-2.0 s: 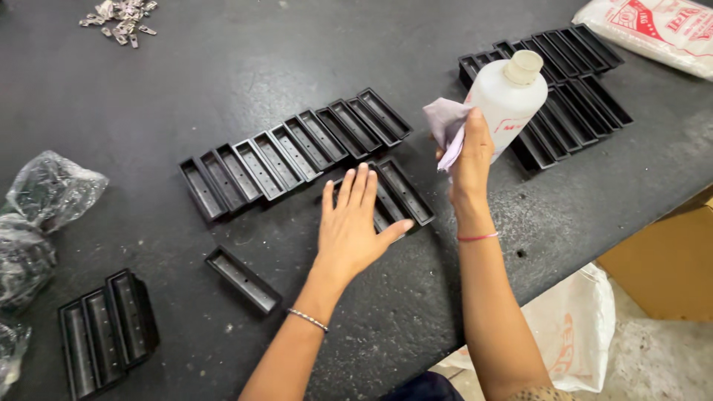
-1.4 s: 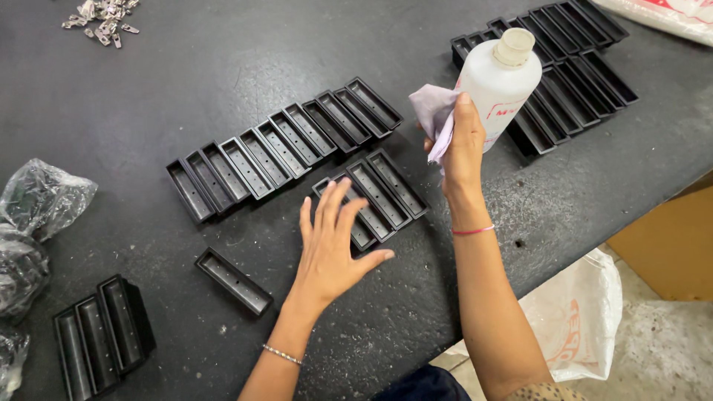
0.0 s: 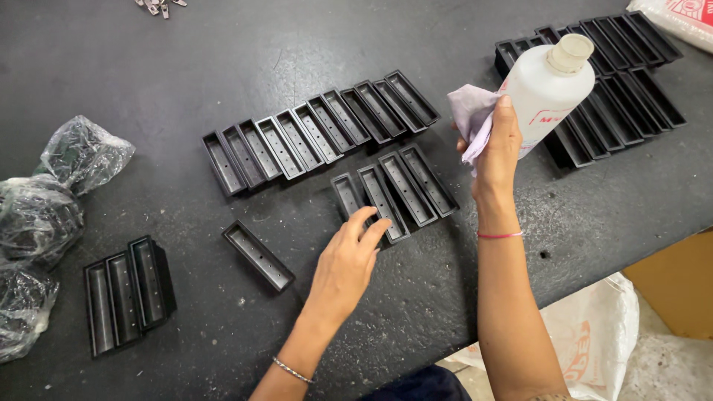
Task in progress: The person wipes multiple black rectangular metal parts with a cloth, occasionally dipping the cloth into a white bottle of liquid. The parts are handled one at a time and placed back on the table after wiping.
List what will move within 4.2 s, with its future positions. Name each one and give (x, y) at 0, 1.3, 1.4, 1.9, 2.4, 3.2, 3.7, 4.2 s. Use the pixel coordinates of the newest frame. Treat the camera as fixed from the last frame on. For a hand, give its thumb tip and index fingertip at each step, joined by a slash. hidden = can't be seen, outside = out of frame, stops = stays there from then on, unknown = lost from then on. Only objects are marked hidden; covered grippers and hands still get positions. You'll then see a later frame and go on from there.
white plastic bottle: (540, 96) (505, 99) (497, 107) (405, 154) stops
light purple cloth: (474, 118) (461, 125) (463, 125) (249, 212) (95, 273) (87, 247) (26, 255) (13, 278)
black rectangular metal part: (258, 256) (258, 256) (258, 256) (244, 255) (174, 250) (187, 255) (226, 265) (230, 279)
left hand: (376, 250)/(384, 221) (227, 289)/(206, 271) (154, 301)/(134, 292) (146, 289)/(140, 295) outside/(4, 271) outside/(21, 249) (69, 265)/(88, 241) (74, 269)/(92, 245)
right hand: (510, 99)/(479, 99) (497, 109)/(452, 109) (498, 114)/(453, 114) (248, 179)/(223, 178) (82, 241)/(70, 245) (79, 245)/(84, 210) (73, 274)/(29, 246) (64, 300)/outside

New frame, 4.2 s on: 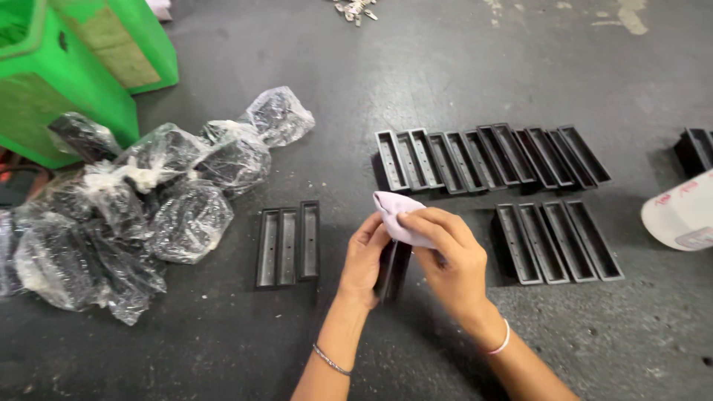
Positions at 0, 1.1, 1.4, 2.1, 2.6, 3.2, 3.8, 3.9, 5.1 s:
light purple cloth: (401, 217) (437, 207) (434, 210) (413, 218) (341, 329) (347, 352) (442, 208) (445, 209) (383, 351)
black rectangular metal part: (393, 265) (355, 234) (360, 235) (384, 256) (325, 235) (331, 233) (402, 247) (408, 251) (349, 238)
left hand: (386, 220)/(395, 206) (335, 203)/(351, 190) (339, 203)/(353, 190) (370, 213)/(386, 207) (302, 205)/(323, 197) (306, 198)/(321, 183) (384, 211)/(395, 200) (393, 214)/(402, 203) (326, 201)/(345, 203)
right hand: (415, 244)/(404, 218) (447, 211)/(455, 176) (442, 213)/(446, 183) (429, 237)/(430, 213) (373, 338)/(352, 327) (377, 354)/(353, 342) (444, 217)/(456, 202) (445, 222)/(456, 203) (414, 338)/(385, 343)

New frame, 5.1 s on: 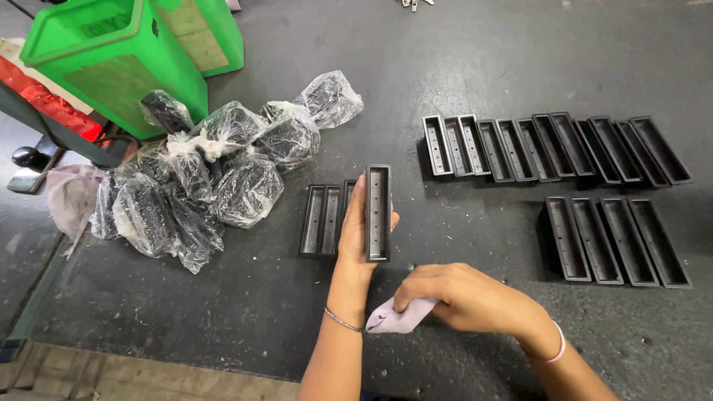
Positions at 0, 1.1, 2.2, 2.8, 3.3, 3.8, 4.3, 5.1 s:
light purple cloth: (399, 315) (401, 323) (379, 239) (384, 209) (381, 301) (482, 299) (475, 298) (473, 301)
black rectangular metal part: (378, 213) (379, 215) (386, 202) (386, 250) (391, 230) stops
left hand: (360, 180)/(378, 183) (361, 185)/(378, 180) (363, 193)/(380, 178) (369, 196)/(388, 187) (373, 199)/(392, 202) (369, 198)/(387, 191) (374, 198)/(397, 197) (375, 199)/(397, 197)
right hand: (429, 309)/(401, 308) (431, 310)/(403, 309) (404, 259)/(392, 240) (408, 239)/(397, 223) (414, 331)/(393, 312) (484, 305)/(492, 297) (477, 304)/(486, 295) (471, 306)/(480, 297)

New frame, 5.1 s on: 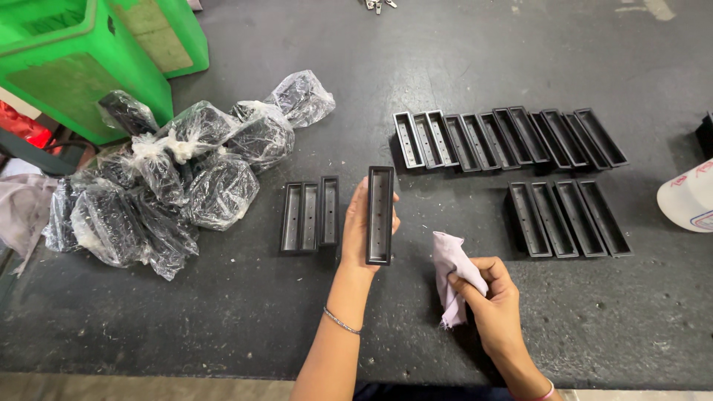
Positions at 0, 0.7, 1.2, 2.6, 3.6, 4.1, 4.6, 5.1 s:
light purple cloth: (455, 273) (453, 274) (453, 275) (414, 230) (388, 266) (444, 196) (444, 200) (386, 278)
black rectangular metal part: (380, 216) (381, 215) (381, 215) (412, 247) (416, 224) (414, 239) (417, 239) (400, 220)
left hand: (363, 185)/(382, 182) (362, 184)/(380, 179) (364, 186)/(381, 181) (412, 201)/(419, 196) (407, 199)/(415, 193) (411, 205)/(413, 195) (415, 204)/(417, 195) (386, 189)/(392, 181)
right hand: (454, 278)/(461, 269) (453, 278)/(460, 270) (453, 279)/(460, 270) (432, 257)/(426, 232) (411, 280)/(396, 258) (444, 198)/(451, 182) (447, 202)/(454, 185) (414, 298)/(392, 282)

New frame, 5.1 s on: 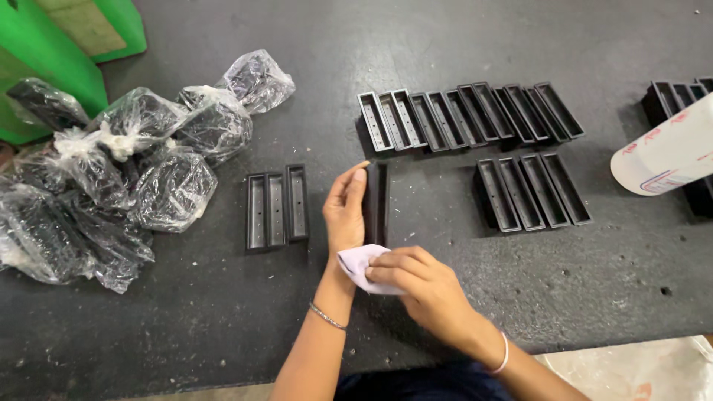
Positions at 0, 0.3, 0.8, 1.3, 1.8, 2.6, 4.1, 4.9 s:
light purple cloth: (367, 268) (386, 201) (401, 247) (382, 249) (375, 177) (440, 147) (435, 164) (437, 169)
black rectangular metal part: (377, 207) (393, 235) (370, 207) (362, 195) (377, 224) (380, 176) (376, 180) (378, 183)
left hand: (359, 175)/(365, 166) (374, 188)/(384, 179) (344, 179)/(356, 171) (334, 177)/(347, 167) (354, 180)/(365, 168) (361, 146)/(377, 142) (358, 153)/(379, 153) (358, 154)/(379, 158)
right hand: (396, 286)/(374, 272) (416, 229)/(399, 211) (403, 264)/(401, 240) (387, 272)/(381, 245) (403, 203)/(383, 182) (444, 148)/(447, 134) (440, 165)/(444, 135) (442, 169)/(442, 139)

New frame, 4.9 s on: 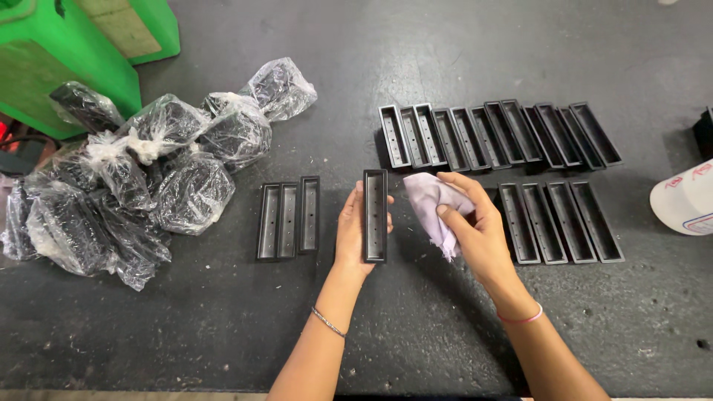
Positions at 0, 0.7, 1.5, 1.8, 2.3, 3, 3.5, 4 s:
light purple cloth: (435, 209) (449, 236) (605, 325) outside outside outside outside (479, 214)
black rectangular metal part: (374, 216) (391, 213) (549, 304) outside (695, 242) outside hidden hidden
left hand: (356, 185)/(378, 190) (365, 199)/(379, 189) (428, 270)/(427, 232) (387, 234)/(393, 212) (382, 230)/(390, 210) (397, 238)/(406, 216) (410, 238)/(417, 220) (271, 235)/(267, 227)
right hand: (439, 210)/(442, 178) (447, 259)/(443, 241) (566, 353)/(590, 335) outside (679, 263)/outside (712, 263)/outside outside (498, 206)/(484, 175)

